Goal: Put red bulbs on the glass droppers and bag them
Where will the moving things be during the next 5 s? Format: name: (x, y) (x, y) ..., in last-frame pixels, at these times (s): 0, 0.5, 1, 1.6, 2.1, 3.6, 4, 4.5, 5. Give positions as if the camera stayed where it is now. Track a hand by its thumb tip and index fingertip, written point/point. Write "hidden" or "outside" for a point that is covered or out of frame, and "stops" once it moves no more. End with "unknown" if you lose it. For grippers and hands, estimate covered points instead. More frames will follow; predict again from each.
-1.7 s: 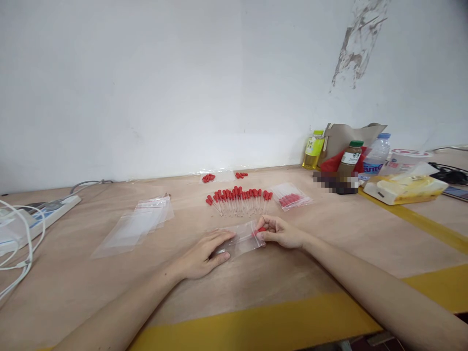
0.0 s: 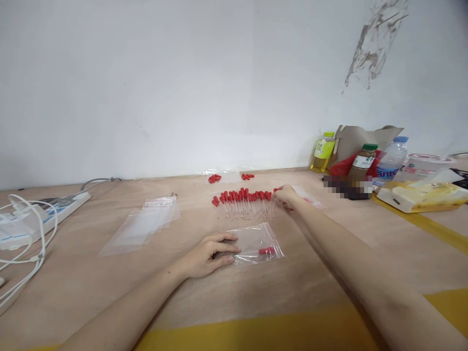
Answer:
glass dropper with red bulb: (279, 208) (287, 216) (289, 219) (267, 241) (254, 245) hidden hidden hidden hidden
glass dropper with red bulb: hidden hidden hidden hidden hidden (264, 233) (253, 240) stops
left hand: (233, 260)/(242, 252) (234, 259)/(243, 243) (234, 259)/(242, 241) (234, 258)/(241, 239) (234, 259)/(243, 243) (234, 258)/(242, 238) (234, 258)/(243, 238) (233, 258)/(243, 242) (233, 255)/(244, 243)

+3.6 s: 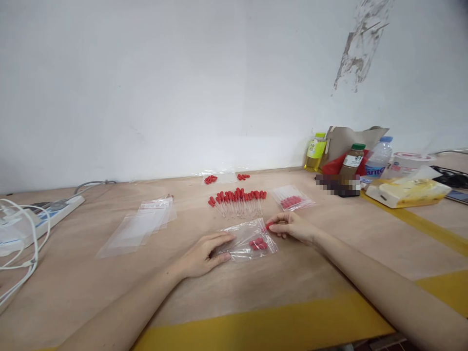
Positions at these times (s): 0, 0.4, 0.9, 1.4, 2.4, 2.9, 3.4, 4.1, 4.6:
glass dropper with red bulb: (260, 231) (249, 238) (248, 239) (247, 240) hidden hidden hidden hidden hidden
glass dropper with red bulb: hidden hidden hidden hidden (259, 203) (278, 213) (258, 228) (246, 235) (247, 238)
right hand: (269, 229)/(269, 226) (264, 234)/(265, 233) (266, 243)/(263, 234) (267, 247)/(264, 235) (258, 201)/(260, 194) (277, 207)/(283, 191) (269, 221)/(266, 219) (257, 227)/(262, 222) (270, 210)/(270, 207)

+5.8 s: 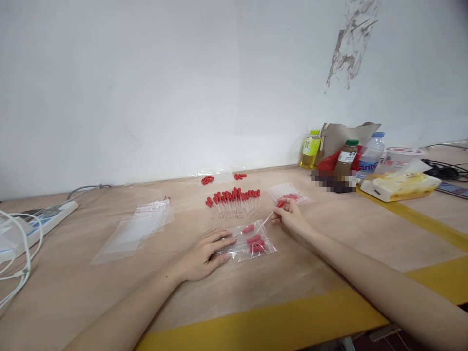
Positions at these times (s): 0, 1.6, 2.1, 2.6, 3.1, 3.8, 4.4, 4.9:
clear zip bag: hidden (245, 240) (281, 194) (284, 201) stops
clear zip bag: (118, 242) (118, 242) (118, 242) (119, 241) (128, 234) (231, 235) (231, 237) (234, 240)
glass dropper with red bulb: (272, 214) (244, 236) hidden hidden hidden hidden hidden hidden
right hand: (274, 208)/(280, 201) (253, 228)/(255, 231) (291, 189)/(290, 191) (292, 197)/(302, 191) (289, 200)/(297, 192) (259, 238)/(255, 233) (257, 249)/(249, 238) (263, 262)/(248, 245)

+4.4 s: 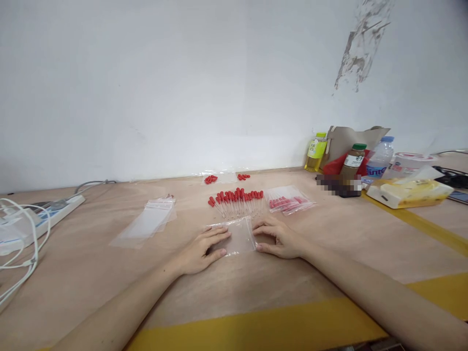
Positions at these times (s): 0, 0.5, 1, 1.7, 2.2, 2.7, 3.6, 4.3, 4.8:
clear zip bag: (234, 237) (237, 240) (241, 242) (247, 239) stops
glass dropper with red bulb: hidden hidden (260, 202) (261, 202) (273, 196) (268, 219) (247, 236) (249, 241) (249, 241)
glass dropper with red bulb: hidden hidden hidden hidden hidden hidden hidden (257, 202) (275, 195)
left hand: (226, 253)/(235, 235) (231, 257)/(238, 236) (226, 257)/(234, 242) (228, 254)/(237, 245) (225, 257)/(237, 243) (225, 258)/(236, 240) (226, 257)/(235, 238) (226, 257)/(236, 245) (226, 258)/(237, 247)
right hand: (260, 251)/(252, 239) (265, 265)/(251, 247) (272, 256)/(265, 252) (263, 201)/(264, 198) (272, 193)/(276, 186) (275, 210)/(278, 203) (268, 227)/(264, 224) (255, 198)/(258, 195) (272, 186)/(272, 190)

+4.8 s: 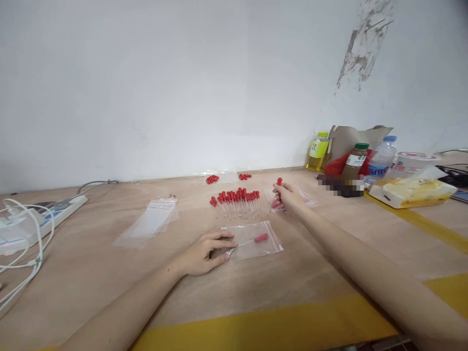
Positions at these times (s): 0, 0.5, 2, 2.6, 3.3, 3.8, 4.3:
glass dropper with red bulb: (276, 195) (282, 214) (267, 235) (267, 233) (251, 237) hidden hidden
left hand: (229, 258)/(239, 247) (229, 257)/(240, 246) (229, 256)/(239, 239) (230, 256)/(238, 237) (230, 256)/(239, 237) (229, 256)/(241, 243) (229, 257)/(240, 243)
right hand: (274, 186)/(274, 190) (282, 208)/(290, 203) (280, 233)/(279, 225) (276, 233)/(278, 227) (266, 228)/(268, 223) (264, 202)/(264, 202) (252, 197)/(253, 195)

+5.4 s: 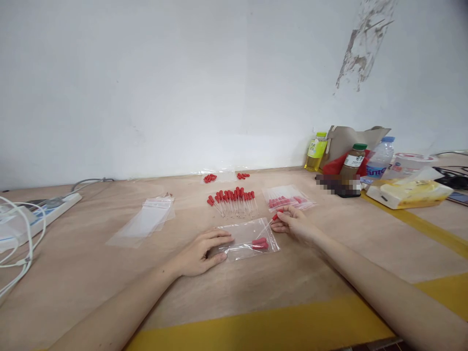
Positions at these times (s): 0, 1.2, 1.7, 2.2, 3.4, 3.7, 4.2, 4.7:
glass dropper with red bulb: (266, 226) (246, 241) hidden hidden hidden hidden hidden hidden
glass dropper with red bulb: hidden hidden (254, 203) (279, 203) (249, 233) (246, 235) (246, 234) hidden
right hand: (274, 212)/(279, 211) (265, 233)/(267, 238) (256, 201)/(258, 194) (277, 200)/(284, 186) (261, 228)/(256, 231) (262, 227)/(263, 229) (256, 201)/(258, 196) (252, 200)/(253, 195)

